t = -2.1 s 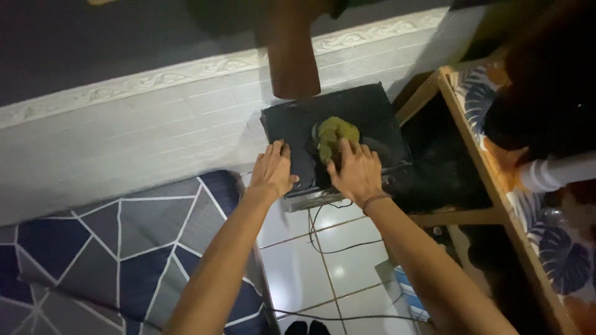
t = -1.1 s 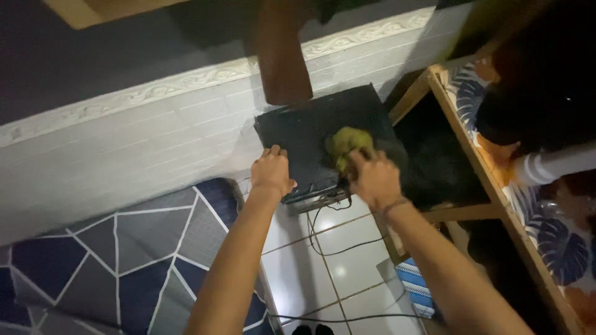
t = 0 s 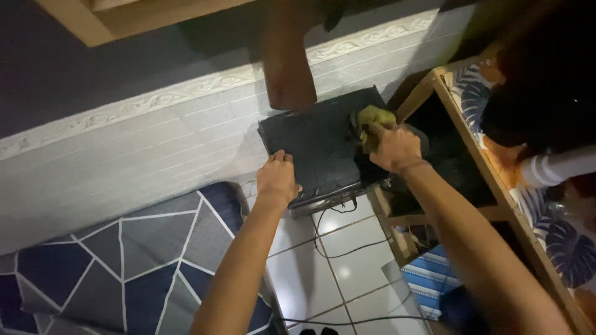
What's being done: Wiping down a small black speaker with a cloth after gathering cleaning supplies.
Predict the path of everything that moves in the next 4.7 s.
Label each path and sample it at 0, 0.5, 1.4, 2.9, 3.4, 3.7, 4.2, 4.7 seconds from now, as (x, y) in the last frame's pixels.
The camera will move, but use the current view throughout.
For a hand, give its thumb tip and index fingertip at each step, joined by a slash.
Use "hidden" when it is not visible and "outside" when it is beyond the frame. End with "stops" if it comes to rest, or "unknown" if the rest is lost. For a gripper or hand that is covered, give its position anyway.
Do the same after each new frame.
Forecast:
olive green cloth: (374, 124) (364, 116) (350, 115) (377, 140) (380, 138) (335, 150) (281, 125) (288, 142)
left hand: (298, 189)/(288, 163) (299, 193)/(287, 165) (299, 193)/(285, 162) (306, 189)/(295, 160) (308, 190)/(299, 161) (307, 190)/(294, 156) (273, 171)/(264, 161) (242, 159)/(239, 151)
right hand: (374, 155)/(383, 138) (364, 150)/(378, 134) (350, 141)/(356, 115) (367, 164)/(377, 144) (368, 160)/(380, 142) (334, 176)/(341, 152) (286, 150)/(286, 129) (291, 167)/(292, 145)

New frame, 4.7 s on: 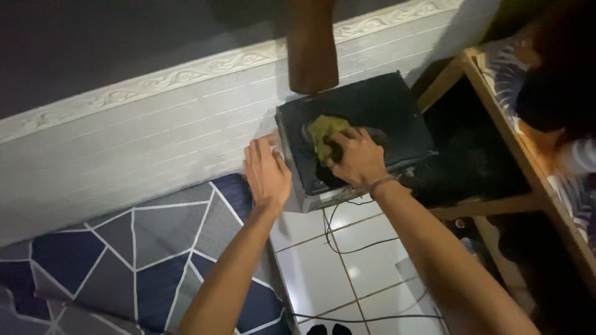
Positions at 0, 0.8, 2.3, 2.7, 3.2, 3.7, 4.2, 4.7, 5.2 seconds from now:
olive green cloth: (328, 134) (346, 148) (390, 124) (409, 120) (399, 106) (387, 86) (374, 82) (388, 74) (395, 105)
left hand: (277, 152)/(274, 143) (300, 147)/(301, 127) (329, 184)/(314, 148) (330, 182)/(317, 144) (334, 180)/(320, 138) (332, 182)/(318, 142) (335, 184)/(321, 145) (333, 182)/(318, 140) (331, 181)/(317, 140)
right hand: (330, 162)/(331, 138) (349, 177)/(350, 156) (381, 158)/(390, 128) (397, 150)/(405, 125) (388, 136)/(399, 110) (378, 118)/(383, 94) (367, 116)/(373, 93) (388, 95)/(406, 89) (387, 135)/(392, 106)

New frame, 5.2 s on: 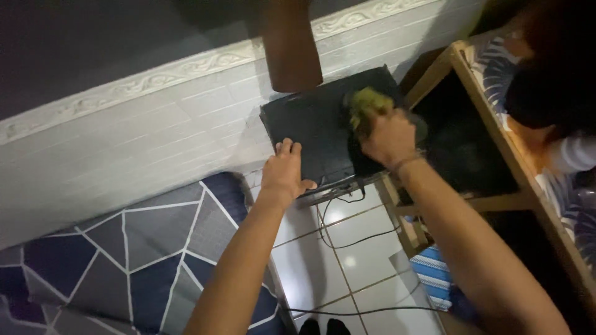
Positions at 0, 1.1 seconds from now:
olive green cloth: (370, 109) (335, 145)
right hand: (364, 138)/(368, 110) (337, 172)/(338, 148)

